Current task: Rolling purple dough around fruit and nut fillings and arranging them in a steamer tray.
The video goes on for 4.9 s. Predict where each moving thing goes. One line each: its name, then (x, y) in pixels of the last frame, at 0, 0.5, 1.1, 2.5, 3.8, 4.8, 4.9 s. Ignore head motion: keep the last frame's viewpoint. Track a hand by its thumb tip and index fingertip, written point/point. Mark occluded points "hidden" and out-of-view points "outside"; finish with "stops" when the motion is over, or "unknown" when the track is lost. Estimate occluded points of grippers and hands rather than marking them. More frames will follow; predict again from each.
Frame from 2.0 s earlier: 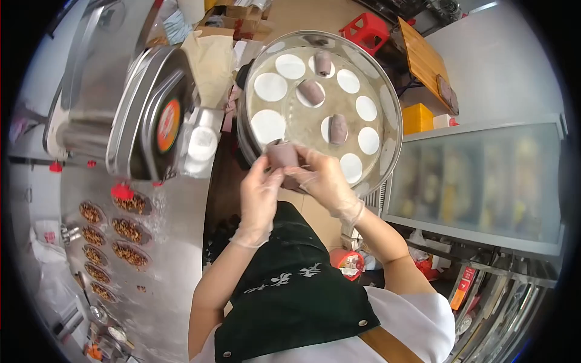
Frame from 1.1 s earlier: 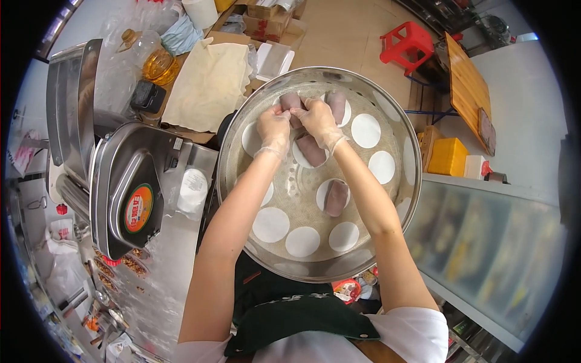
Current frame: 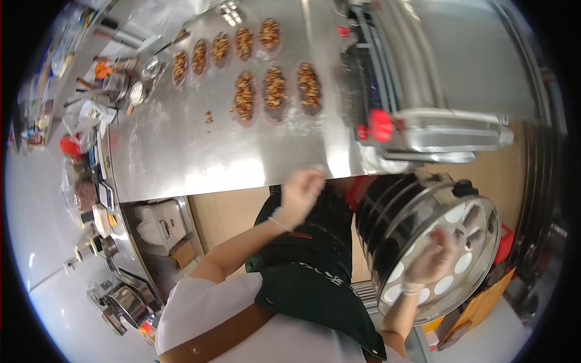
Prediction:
left hand: (320, 181)/(319, 175) (245, 118)/(243, 107) (220, 99)/(218, 91) (266, 97)/(265, 85) (250, 80)/(249, 71) (253, 83)/(253, 77) (254, 84)/(253, 76)
right hand: (434, 238)/(441, 232) (266, 155)/(262, 144) (245, 124)/(242, 113) (296, 96)/(292, 87) (262, 76)/(262, 71) (259, 80)/(258, 75) (258, 80)/(259, 76)

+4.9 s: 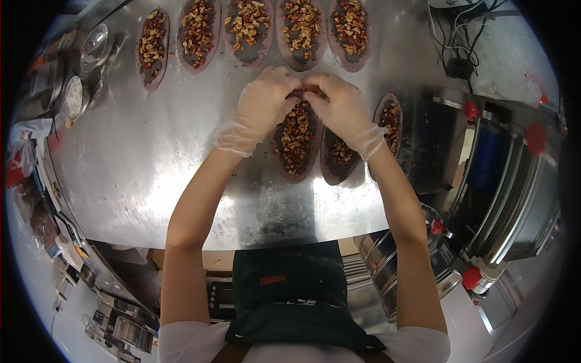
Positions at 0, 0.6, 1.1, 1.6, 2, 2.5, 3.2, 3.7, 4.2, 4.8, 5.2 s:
purple dough with fruit and nut filling: (296, 134) (297, 138) (298, 141) (298, 144) (299, 146) (301, 150) (296, 158) (299, 168) (297, 177) (289, 188) (291, 186)
left hand: (295, 100)/(297, 87) (293, 111)/(299, 96) (293, 123)/(299, 103) (293, 132)/(297, 110) (292, 140)/(303, 119) (292, 157)/(302, 124) (291, 172)/(296, 135) (290, 183)/(300, 147) (295, 192)/(300, 158) (284, 199)/(258, 154) (273, 206)/(256, 181)
right hand: (307, 99)/(310, 92) (308, 108)/(312, 97) (306, 124)/(308, 106) (311, 133)/(307, 114) (312, 139)/(309, 117) (308, 151)/(305, 124) (301, 171)/(303, 138) (301, 180)/(302, 143) (305, 188)/(303, 159) (297, 200)/(293, 164) (294, 190)/(299, 162)

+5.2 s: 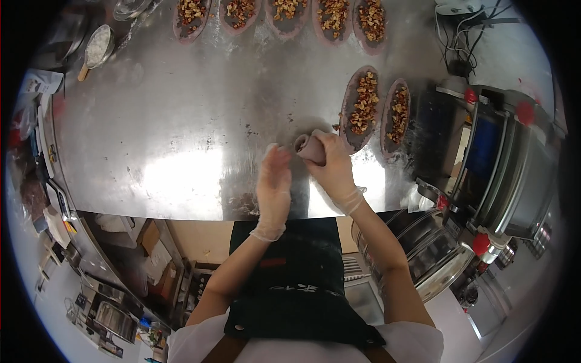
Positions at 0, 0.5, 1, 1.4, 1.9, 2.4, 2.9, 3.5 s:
purple dough with fruit and nut filling: (310, 149) (389, 214) (445, 283) (457, 248) (455, 238) (453, 237) (459, 272) hidden
left hand: (287, 173)/(273, 146) (364, 216)/(365, 190) (432, 278)/(437, 268) (444, 250)/(450, 240) (437, 238)/(442, 229) (431, 276)/(449, 267) (317, 146)/(311, 131) (326, 121)/(329, 111)
right hand: (308, 159)/(317, 129) (377, 211)/(380, 193) (436, 277)/(439, 270) (445, 243)/(452, 236) (442, 234)/(455, 229) (434, 233)/(452, 231) (406, 241)/(416, 236) (379, 165)/(383, 158)

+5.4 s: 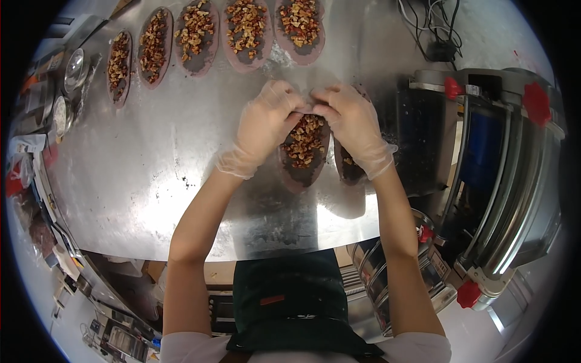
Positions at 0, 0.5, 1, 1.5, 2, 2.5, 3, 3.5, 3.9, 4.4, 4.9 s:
purple dough with fruit and nut filling: (304, 142) (306, 146) (309, 147) (310, 149) (309, 159) (307, 168) (305, 177) (301, 185) (295, 191) (290, 191) (305, 204)
left hand: (297, 115)/(306, 97) (300, 131)/(310, 105) (301, 146)/(311, 117) (298, 161)/(309, 126) (295, 174)/(308, 136) (299, 185)/(310, 146) (298, 195)/(305, 156) (296, 203)/(303, 165) (295, 207)/(290, 167) (274, 221)/(262, 198) (296, 208)/(298, 188)
right hand: (313, 113)/(313, 100) (317, 128)/(318, 112) (316, 144)/(315, 122) (315, 158)/(315, 128) (314, 172)/(314, 137) (311, 180)/(314, 145) (309, 191)/(311, 155) (306, 199)/(308, 163) (303, 204)/(307, 174) (301, 203)/(301, 171) (309, 218)/(320, 188)

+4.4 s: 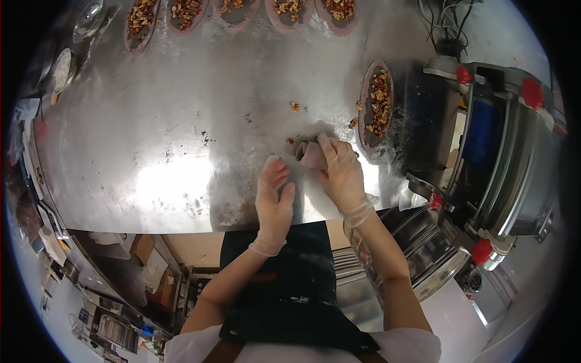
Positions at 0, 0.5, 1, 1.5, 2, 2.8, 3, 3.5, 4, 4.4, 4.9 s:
purple dough with fruit and nut filling: (311, 154) (329, 167) (418, 272) (426, 263) (429, 243) (432, 244) (431, 244) (431, 244) hidden hidden hidden
left hand: (292, 186)/(281, 162) (318, 172)/(318, 153) (405, 271)/(407, 255) (418, 263)/(422, 258) (420, 249)/(425, 234) (417, 256)/(423, 238) (416, 269)/(422, 257) (282, 148)/(259, 122) (344, 117)/(351, 92) (345, 118)/(352, 107) (361, 121)/(372, 101)
right hand: (318, 170)/(323, 136) (331, 182)/(340, 154) (411, 282)/(421, 265) (421, 268)/(426, 255) (427, 245)/(432, 232) (423, 250)/(439, 243) (444, 263)/(455, 255) (350, 222)/(368, 206) (329, 143)/(342, 135) (378, 120)/(380, 112) (387, 119)/(385, 108)

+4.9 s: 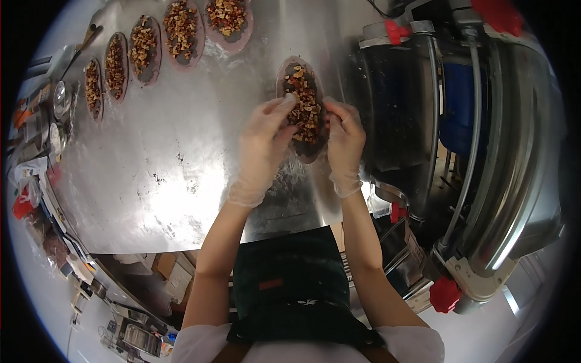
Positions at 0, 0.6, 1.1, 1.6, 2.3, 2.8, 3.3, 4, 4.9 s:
purple dough with fruit and nut filling: (303, 108) (303, 108) (304, 108) (305, 109) (304, 112) (305, 117) (309, 119) (312, 120) (317, 124)
left hand: (293, 129)/(294, 105) (290, 140)/(290, 130) (291, 92)/(285, 72) (294, 75)/(288, 57) (293, 84)/(296, 71) (297, 92)/(299, 73) (300, 96)/(306, 81) (305, 115)/(309, 93) (309, 130)/(313, 102)
right hand: (333, 116)/(326, 104) (331, 118)/(323, 101) (331, 83)/(324, 69) (304, 63)/(301, 60) (307, 78)/(306, 68) (311, 89)/(304, 76) (314, 97)/(309, 77) (322, 110)/(316, 93) (322, 126)/(319, 102)

